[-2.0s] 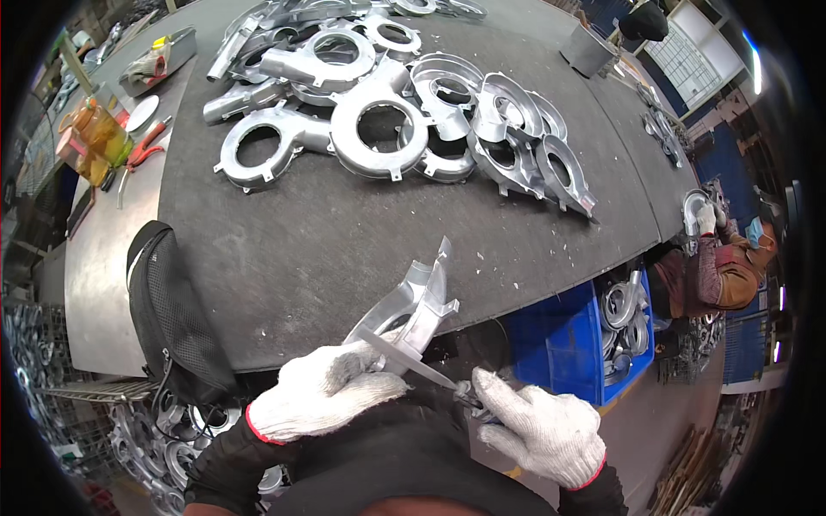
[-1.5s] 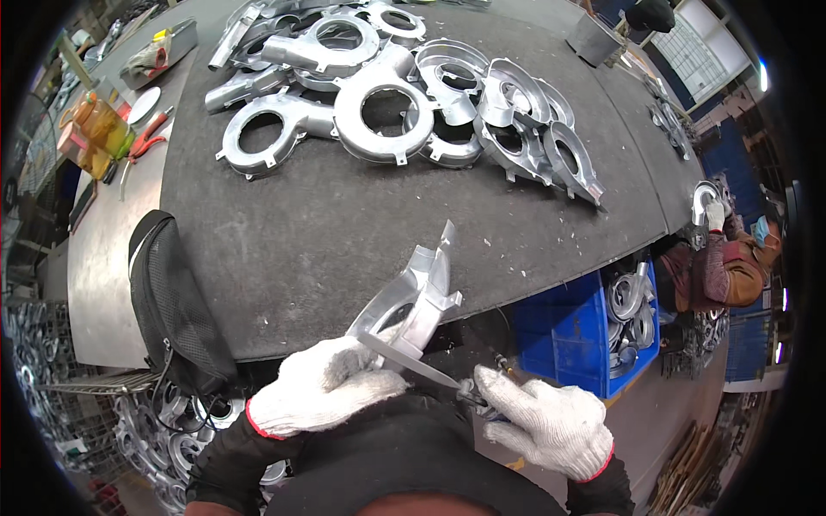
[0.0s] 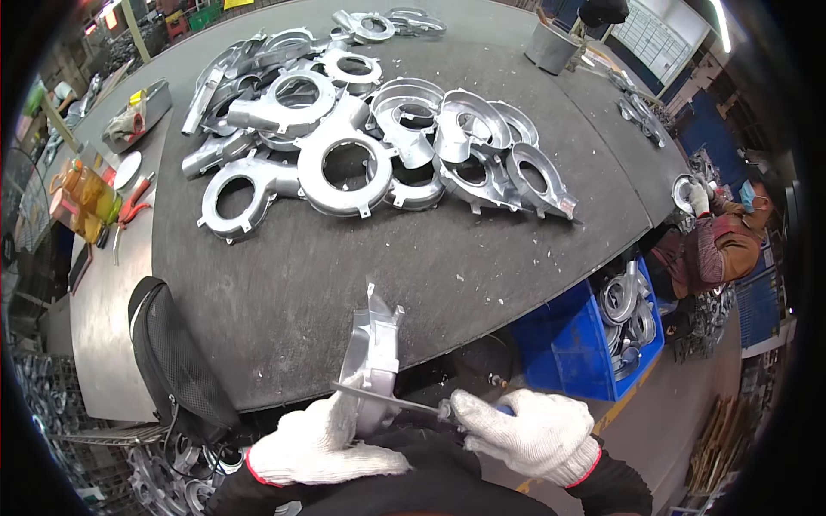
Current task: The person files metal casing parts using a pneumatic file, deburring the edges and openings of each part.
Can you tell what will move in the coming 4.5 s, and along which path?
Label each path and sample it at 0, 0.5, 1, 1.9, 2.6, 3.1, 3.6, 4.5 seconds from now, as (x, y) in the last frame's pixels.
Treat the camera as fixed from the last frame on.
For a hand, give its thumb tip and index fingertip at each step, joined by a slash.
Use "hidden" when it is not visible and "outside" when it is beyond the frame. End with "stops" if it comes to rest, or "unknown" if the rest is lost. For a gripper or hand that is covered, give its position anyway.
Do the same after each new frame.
pneumatic file: (448, 414) (453, 411) (457, 413) (465, 418) (501, 360) (482, 383) (477, 391) (486, 460)
silver metal casing: (370, 361) (374, 351) (373, 350) (361, 369) (362, 346) (378, 330) (385, 341) (388, 400)
left hand: (391, 458)/(377, 398) (392, 434)/(367, 369) (394, 424)/(376, 374) (371, 449)/(361, 396) (385, 409)/(371, 346) (376, 376)/(389, 361) (394, 429)/(393, 376) (373, 478)/(431, 440)
right hand: (473, 447)/(455, 398) (480, 442)/(459, 372) (482, 448)/(461, 385) (499, 435)/(470, 405) (514, 411)/(520, 341) (508, 420)/(495, 353) (502, 431)/(489, 370) (521, 454)/(476, 445)

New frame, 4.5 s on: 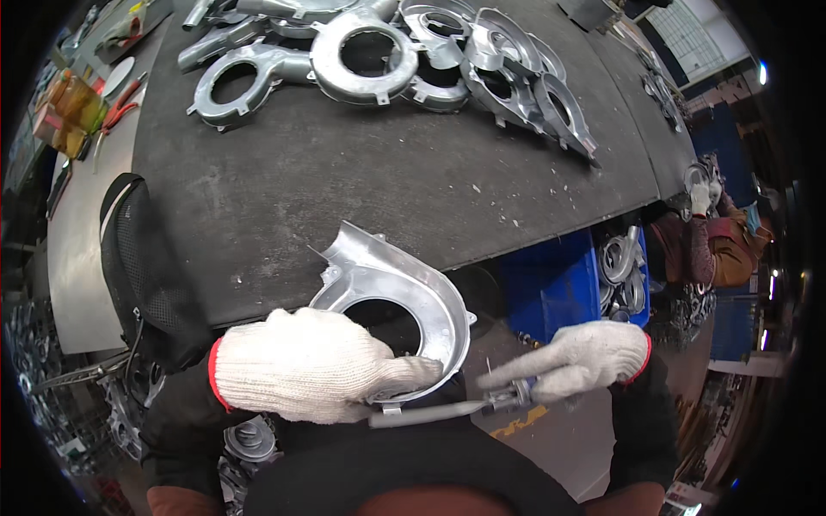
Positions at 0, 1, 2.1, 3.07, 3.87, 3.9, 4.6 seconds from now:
pneumatic file: (497, 400) (485, 369) (460, 363) (476, 332) (449, 360) (449, 361) (458, 300)
silver metal casing: (391, 316) (384, 252) (343, 226) (365, 234) (354, 279) (354, 281) (353, 294)
left hand: (366, 413)/(437, 370) (411, 385)/(407, 277) (421, 393)/(383, 271) (387, 332)/(382, 284) (365, 359)/(361, 324) (367, 363)/(363, 325) (390, 384)/(369, 315)
right hand: (537, 396)/(485, 381) (502, 401)/(495, 329) (481, 389)/(459, 321) (480, 382)/(489, 292) (483, 386)/(454, 322) (486, 389)/(452, 327) (472, 360)/(467, 292)

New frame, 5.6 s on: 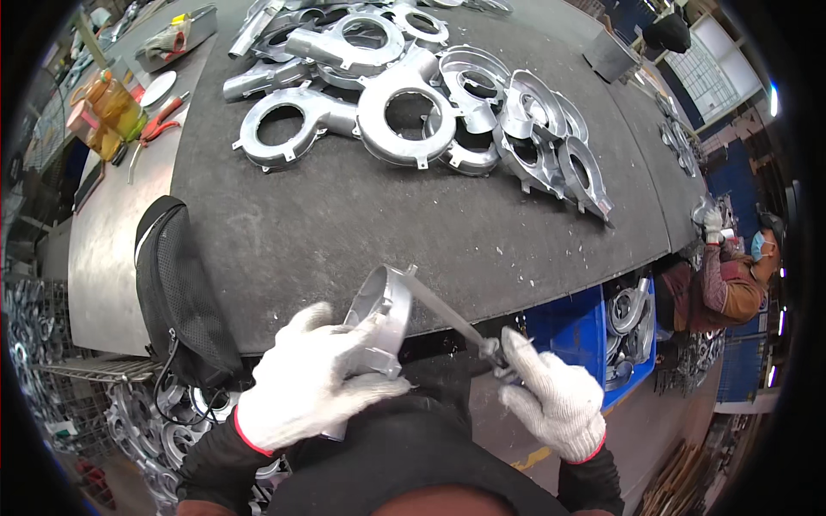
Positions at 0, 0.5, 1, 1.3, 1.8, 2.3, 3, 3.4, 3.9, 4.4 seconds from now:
pneumatic file: (492, 351) (461, 375) (456, 374) (467, 404) (464, 420) (471, 403) (425, 400) (417, 374) (433, 370) (432, 386)
silver metal casing: (374, 329) (370, 332) (370, 337) (367, 357) (364, 369) (370, 342) (358, 325) (365, 310) (364, 308) (339, 326)
left hand: (382, 388)/(380, 314) (391, 398)/(389, 352) (384, 406)/(384, 370) (357, 426)/(404, 376) (362, 431)/(402, 403) (376, 431)/(386, 367) (390, 389)/(374, 309) (373, 341)/(380, 297) (355, 327)/(369, 282) (346, 364)/(359, 315)
right hand: (505, 396)/(510, 331) (478, 409)/(467, 348) (475, 407)/(458, 353) (492, 410)/(459, 390) (488, 410)/(472, 406) (502, 412)/(473, 379) (442, 425)/(433, 367) (433, 399)/(430, 349) (450, 404)/(452, 341) (446, 425)/(442, 364)

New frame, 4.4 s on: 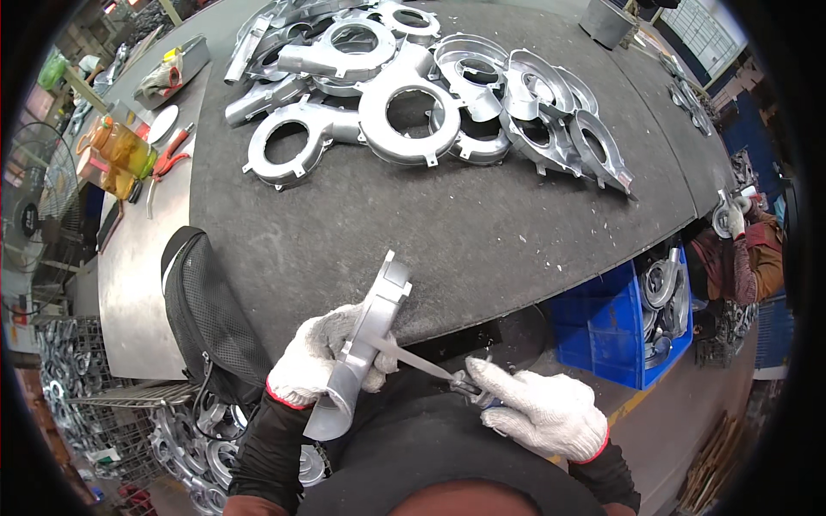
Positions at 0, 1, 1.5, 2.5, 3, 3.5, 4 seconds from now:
pneumatic file: (463, 384) (441, 393) (465, 389) (450, 402) (437, 412) (445, 385) (443, 386)
silver metal casing: (366, 333) (376, 341) (370, 340) (379, 345) stops
left hand: (373, 370)/(387, 320) (378, 387)/(393, 326) (374, 356)/(387, 328) (340, 403)/(400, 334) (368, 389)/(396, 335) (352, 392)/(398, 329) (366, 375)/(395, 328)
right hand: (480, 422)/(472, 361) (472, 419)/(450, 361) (488, 427)/(476, 358) (481, 422)/(451, 377) (464, 435)/(436, 381) (463, 431)/(449, 375) (471, 436)/(456, 373)

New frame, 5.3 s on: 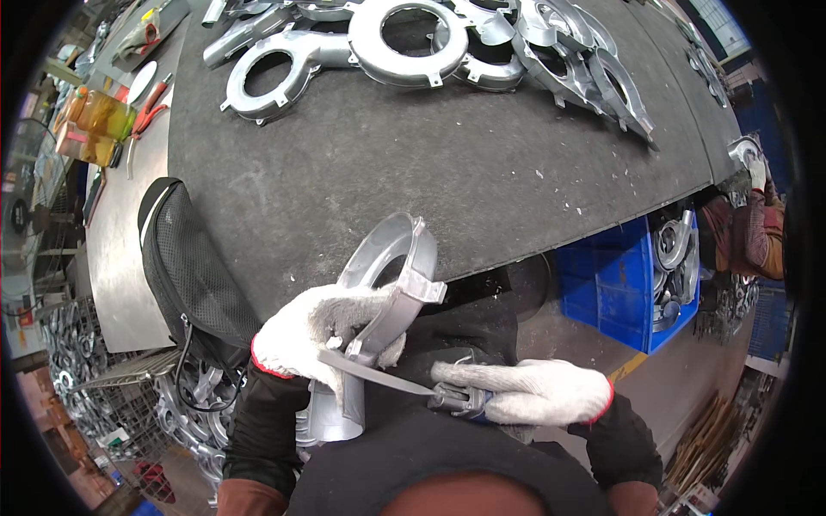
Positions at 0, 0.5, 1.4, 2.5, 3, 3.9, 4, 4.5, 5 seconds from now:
pneumatic file: (448, 397) (465, 404) (487, 189) (516, 287) (498, 313) (470, 338) (467, 343) (470, 334) (458, 332)
silver metal casing: (381, 303) (319, 288) hidden hidden hidden hidden hidden hidden hidden
silver metal casing: (270, 74) (270, 74) (265, 97) (333, 224) (331, 236) (311, 241) (310, 244) (311, 239) (337, 240)
left hand: (340, 406)/(400, 302) (339, 335)/(334, 289) (331, 174)/(296, 100) (307, 249)/(274, 213) (301, 260)/(294, 219) (303, 282)/(285, 241) (306, 284)/(286, 243) (295, 275)/(283, 241) (365, 321)/(311, 227)
right hand: (476, 417)/(444, 365) (511, 423)/(458, 367) (483, 241)/(500, 182) (541, 327)/(533, 257) (527, 346)/(506, 295) (489, 385)/(481, 322) (489, 385)/(479, 322) (493, 379)/(481, 316) (494, 370)/(466, 317)

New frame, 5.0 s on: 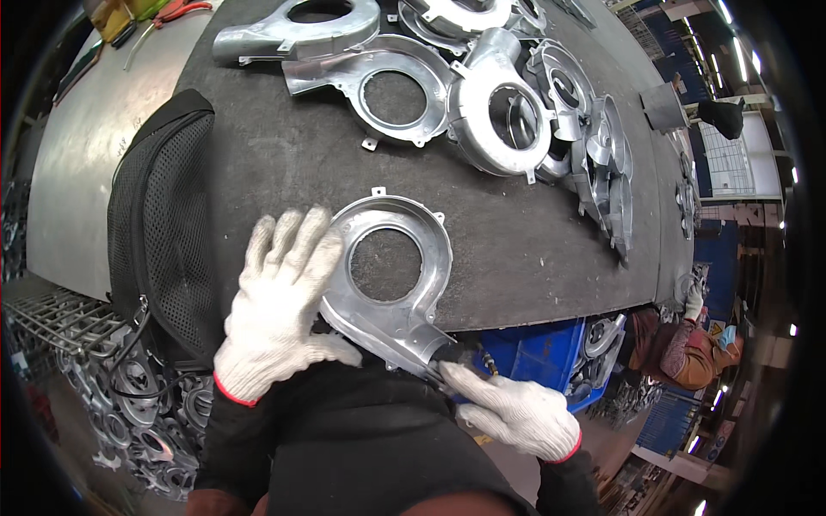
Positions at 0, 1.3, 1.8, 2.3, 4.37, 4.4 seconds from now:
pneumatic file: (438, 378) (436, 355) (454, 333) (474, 323) (481, 332) (481, 327)
silver metal casing: (386, 272) (408, 279) (414, 287) (420, 285) (477, 244) (474, 242)
left hand: (356, 349)/(338, 237) (362, 332)/(340, 246) (364, 340)/(345, 262) (393, 353)/(418, 335) (548, 225)/(535, 194) (548, 223)/(534, 192)
right hand: (463, 417)/(449, 367) (464, 402)/(449, 348) (470, 378)/(469, 315) (492, 363)/(493, 306) (471, 379)/(498, 329) (465, 375)/(493, 325)

